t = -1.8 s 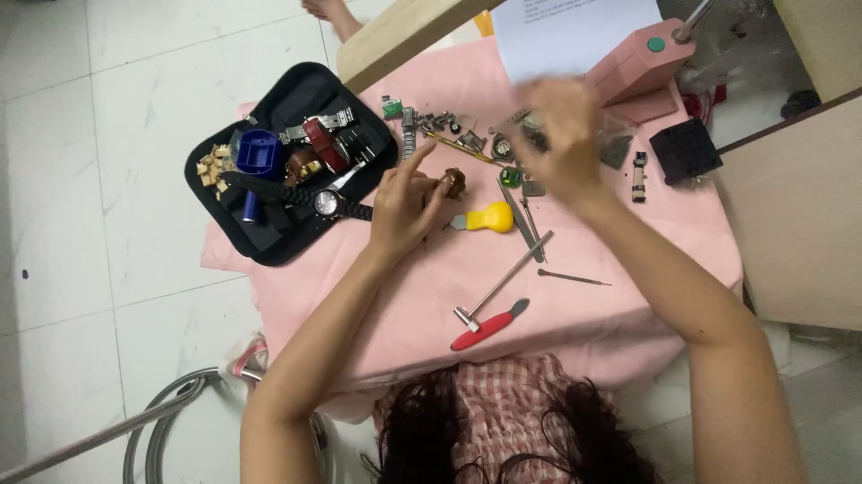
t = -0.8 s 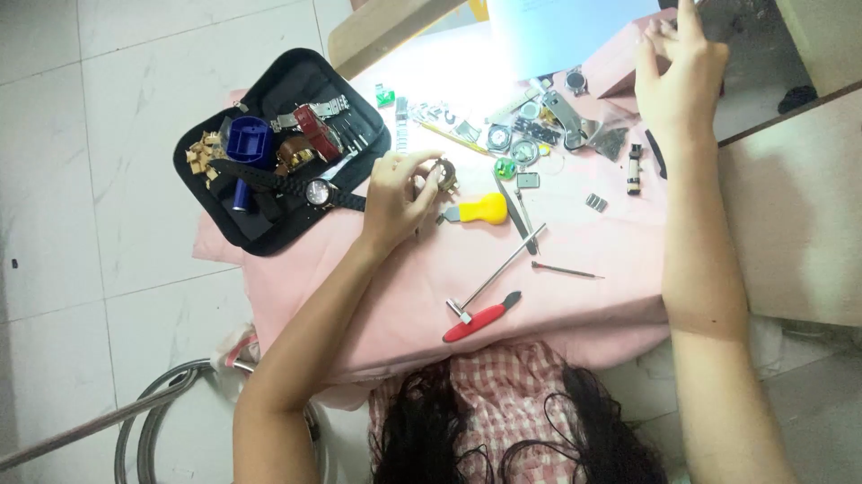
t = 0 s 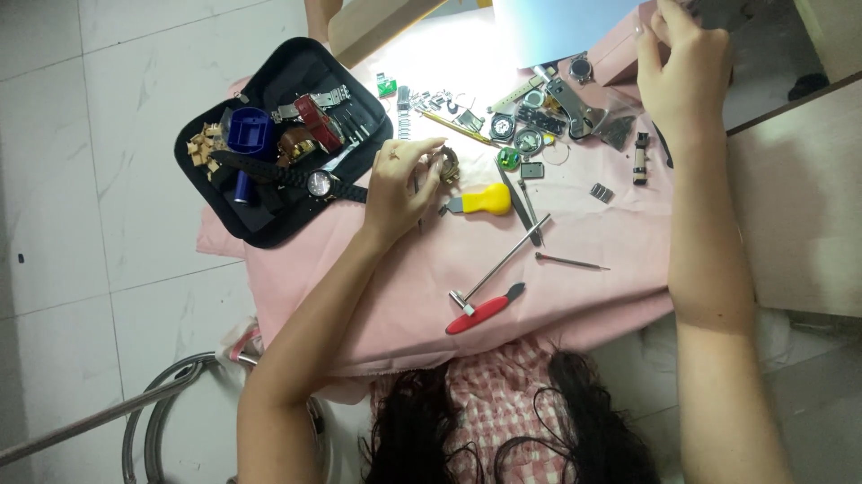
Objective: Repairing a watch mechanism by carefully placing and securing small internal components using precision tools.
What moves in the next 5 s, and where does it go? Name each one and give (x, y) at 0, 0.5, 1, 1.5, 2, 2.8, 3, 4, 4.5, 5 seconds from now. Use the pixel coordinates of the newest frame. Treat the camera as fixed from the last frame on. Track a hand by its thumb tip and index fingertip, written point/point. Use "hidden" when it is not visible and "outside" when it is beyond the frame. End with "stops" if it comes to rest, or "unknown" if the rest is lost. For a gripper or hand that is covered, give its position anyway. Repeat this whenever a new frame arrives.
gold watch case: (446, 165) (443, 166) (447, 165) (452, 167) (452, 168) (448, 163) (445, 157) (419, 132) stops
left hand: (435, 166)/(441, 143) (454, 183)/(449, 136) (444, 169)/(453, 147) (450, 176)/(456, 149) (451, 176)/(456, 152) (441, 171)/(448, 152) (438, 161)/(440, 144) (451, 203)/(431, 189) (440, 197)/(427, 191) (439, 196)/(427, 189)
right hand: (642, 30)/(648, 25) (614, 45)/(631, 16) (598, 60)/(618, 29) (593, 65)/(615, 33) (590, 66)/(614, 36) (590, 67)/(611, 39) (590, 68)/(610, 39) (467, 215)/(465, 169) (470, 207)/(486, 175) (477, 204)/(483, 177)

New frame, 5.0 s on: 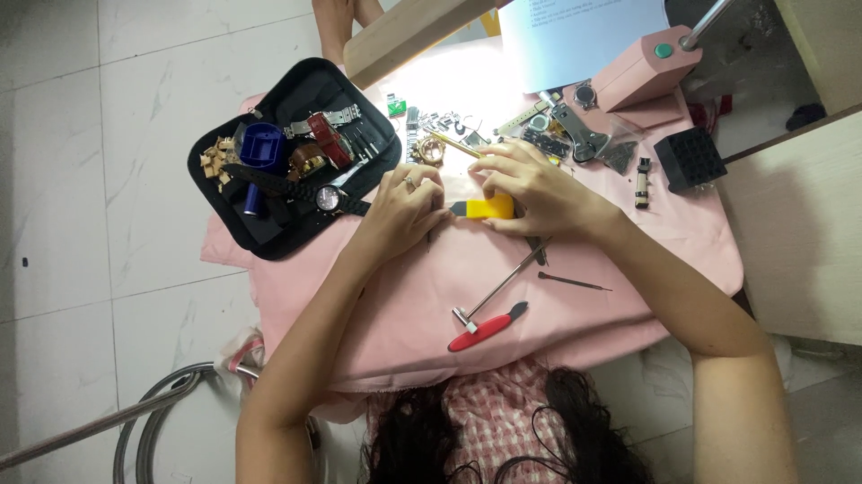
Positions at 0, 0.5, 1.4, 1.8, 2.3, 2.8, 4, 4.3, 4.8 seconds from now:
yellow-handled case opener: (485, 208) (489, 179) (468, 203) (464, 204) (466, 196) (468, 188) (435, 203) hidden hidden
left hand: (446, 213)/(434, 206) (453, 208)/(450, 204) (453, 225)/(454, 201) (441, 230)/(443, 210) (440, 231)/(446, 209) (440, 228)/(445, 189) (440, 228)/(447, 177) (439, 227)/(448, 177) (426, 213)/(436, 180)
right hand: (484, 222)/(490, 196) (486, 190)/(480, 172) (463, 206)/(458, 191) (457, 210)/(453, 193) (457, 201)/(449, 175) (454, 180)/(450, 152) (429, 208)/(413, 185) (429, 223)/(418, 210) (437, 220)/(432, 213)

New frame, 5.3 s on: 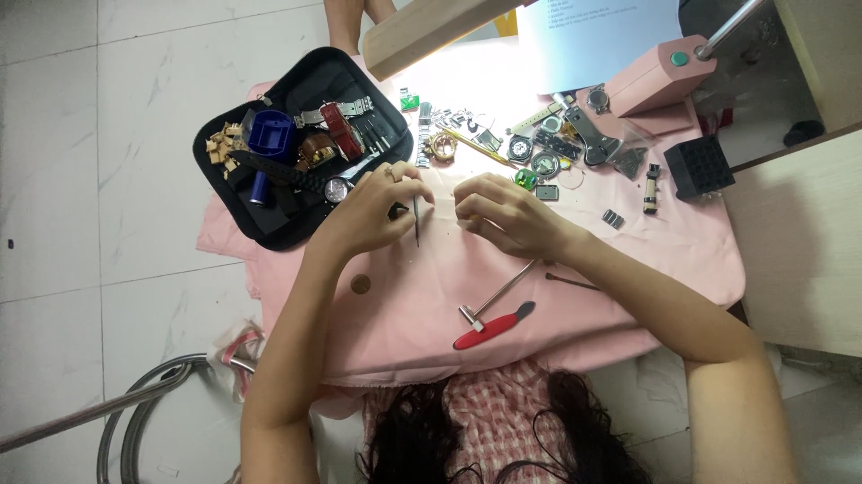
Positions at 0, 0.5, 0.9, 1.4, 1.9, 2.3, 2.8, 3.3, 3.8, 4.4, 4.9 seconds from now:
slim silver precision screwdriver: (416, 221) (415, 224) (416, 224) (411, 208) (406, 192) stops
left hand: (404, 219)/(425, 207) (404, 221)/(413, 212) (415, 221)/(414, 212) (446, 232)/(457, 224) (435, 245)/(455, 228) (441, 244)/(453, 227) (455, 232)/(450, 212) (455, 231)/(454, 223) (454, 231)/(454, 213) (460, 230)/(473, 204) (470, 231)/(472, 220)
right hand: (461, 223)/(458, 217) (464, 218)/(466, 221) (467, 219)/(471, 225) (460, 224)/(462, 219) (464, 225)/(468, 221) (457, 220)/(463, 216) (468, 205)/(471, 201) (472, 183)/(473, 190) (470, 184)/(475, 192) (467, 210)/(468, 203) (481, 217)/(478, 187)

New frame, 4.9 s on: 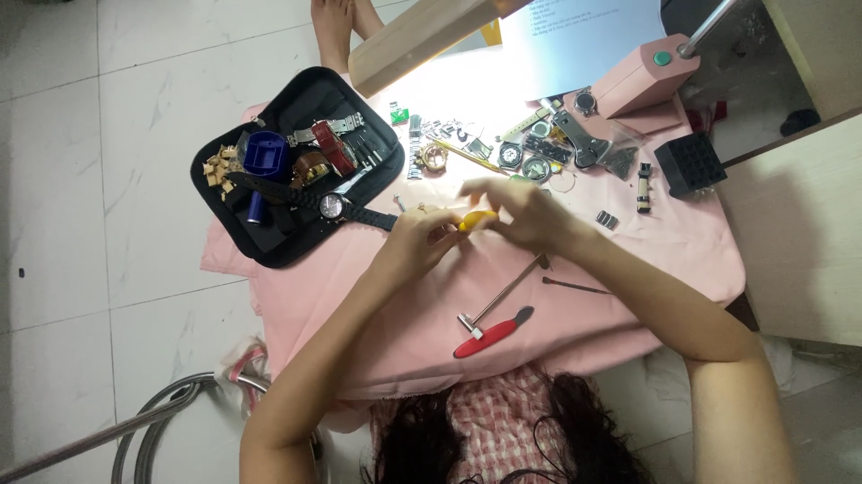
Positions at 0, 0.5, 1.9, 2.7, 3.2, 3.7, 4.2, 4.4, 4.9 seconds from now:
yellow-handled case opener: (474, 221) (470, 205) (442, 243) stops
metal tweezers: hidden (525, 236) (491, 218) (494, 198) (491, 195) (506, 216) (498, 225) stops
right hand: (471, 224)/(467, 195) (505, 217)/(510, 200) (486, 216)/(486, 205) (479, 213)/(475, 209) (486, 204)/(480, 198) (510, 216)/(511, 209) (513, 221)/(520, 212) stops

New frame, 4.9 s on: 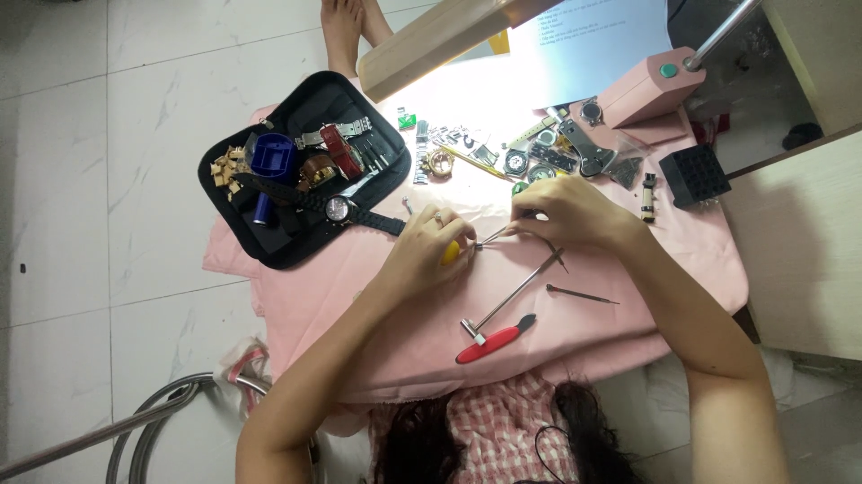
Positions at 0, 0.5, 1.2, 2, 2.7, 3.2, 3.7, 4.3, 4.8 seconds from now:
yellow-handled case opener: (451, 251) (451, 251) (451, 253) (444, 255) (444, 255) (444, 255) (434, 254) (433, 241) (455, 226)
metal tweezers: (500, 233) (502, 228) (500, 233) (493, 217) (489, 217) (485, 223) (479, 234) stops
tiny watch movement: (478, 247) (478, 247) (479, 246) (468, 225) (468, 222) (468, 225) (452, 238) (458, 237) hidden
left hand: (467, 256)/(469, 239) (467, 255)/(470, 240) (466, 256)/(470, 239) (454, 229)/(462, 204) (460, 226)/(465, 222) (460, 230)/(466, 225) (423, 271)/(429, 237) (422, 260)/(420, 245) (449, 238)/(440, 227)
right hand: (516, 230)/(520, 222) (517, 226)/(523, 217) (514, 228)/(520, 220) (497, 218)/(503, 206) (488, 218)/(491, 210) (483, 222)/(487, 215) (476, 235)/(480, 228) (479, 235)/(482, 232) (471, 235)/(468, 213)

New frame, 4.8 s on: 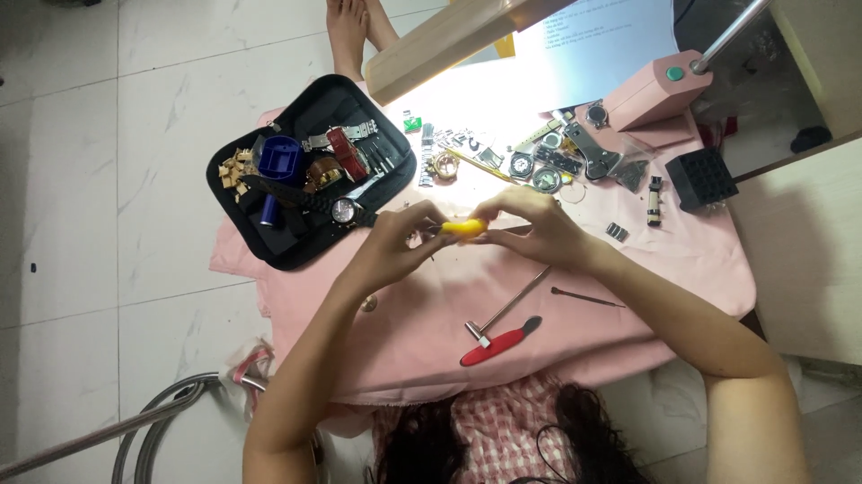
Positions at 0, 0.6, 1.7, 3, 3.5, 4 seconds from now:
yellow-handled case opener: (461, 227) (478, 214) (481, 238) (464, 258) (474, 211) (466, 197)
left hand: (455, 239)/(446, 229) (457, 238)/(455, 209) (452, 242)/(458, 231) (452, 236)/(455, 230) (448, 235)/(454, 223) (453, 231)/(457, 179)
right hand: (476, 237)/(473, 215) (477, 230)/(476, 206) (480, 246)/(474, 227) (466, 274)/(460, 261) (468, 222)/(474, 209) (460, 211)/(480, 202)

